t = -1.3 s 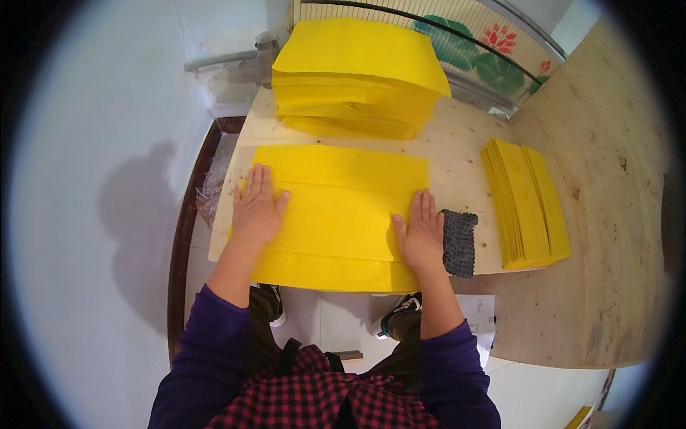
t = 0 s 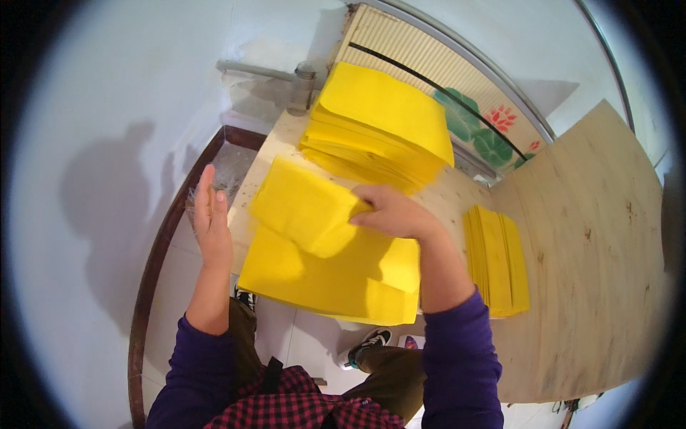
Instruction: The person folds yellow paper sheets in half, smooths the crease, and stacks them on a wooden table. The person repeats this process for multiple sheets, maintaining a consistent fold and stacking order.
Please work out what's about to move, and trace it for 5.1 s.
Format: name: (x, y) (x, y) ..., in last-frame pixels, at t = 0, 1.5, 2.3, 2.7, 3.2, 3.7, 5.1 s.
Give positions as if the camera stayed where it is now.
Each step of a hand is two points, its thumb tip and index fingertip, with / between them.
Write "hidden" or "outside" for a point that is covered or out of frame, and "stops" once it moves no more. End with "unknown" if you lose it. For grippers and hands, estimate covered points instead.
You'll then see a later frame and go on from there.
folded yellow paper: (309, 207) (503, 184) (498, 258) (487, 266) (495, 268) (491, 267) (494, 254)
left hand: (221, 193)/(210, 171) (513, 206)/(509, 188) (501, 238)/(496, 234) (482, 237)/(481, 233) (492, 245)/(487, 229) (491, 250)/(480, 237) (475, 233)/(471, 232)
right hand: (352, 222)/(354, 206) (493, 246)/(493, 240) (506, 306)/(511, 304) (501, 304)/(507, 303) (507, 317)/(505, 314) (504, 323)/(502, 317) (505, 315)/(513, 312)

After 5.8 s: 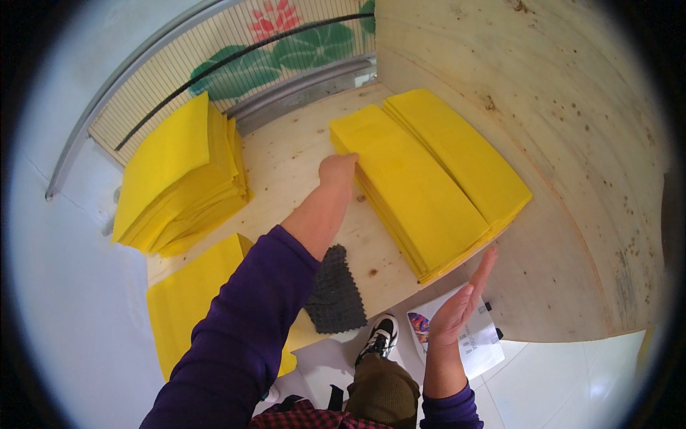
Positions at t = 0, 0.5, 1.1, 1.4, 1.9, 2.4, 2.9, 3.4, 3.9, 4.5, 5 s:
flat yellow paper sheet: (163, 158) (163, 158) (163, 158) (163, 158) (163, 158) (159, 165) (142, 227) (179, 306) (201, 319) (213, 314) (209, 319)
left hand: (359, 154)/(353, 159) (333, 181)/(334, 179) (176, 365)/(179, 358) (165, 359)/(165, 353) (174, 333)/(176, 329) (173, 333)/(176, 331) (150, 328)/(164, 313) (159, 336)/(161, 321) (172, 339)/(163, 322) stops
right hand: (472, 287)/(490, 251) (432, 308)/(431, 267) unknown

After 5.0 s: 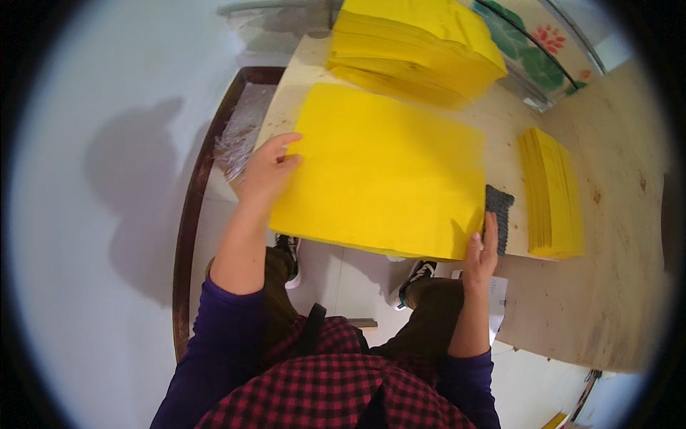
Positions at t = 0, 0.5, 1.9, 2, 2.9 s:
left hand: (298, 160)/(297, 139) (300, 165)/(301, 146) (287, 167)/(292, 151) (287, 166)/(292, 149) (256, 124)/(293, 124)
right hand: (475, 232)/(488, 214) (488, 232)/(493, 220) (485, 236)/(486, 229) (486, 236)/(486, 229) (508, 230)/(487, 211)

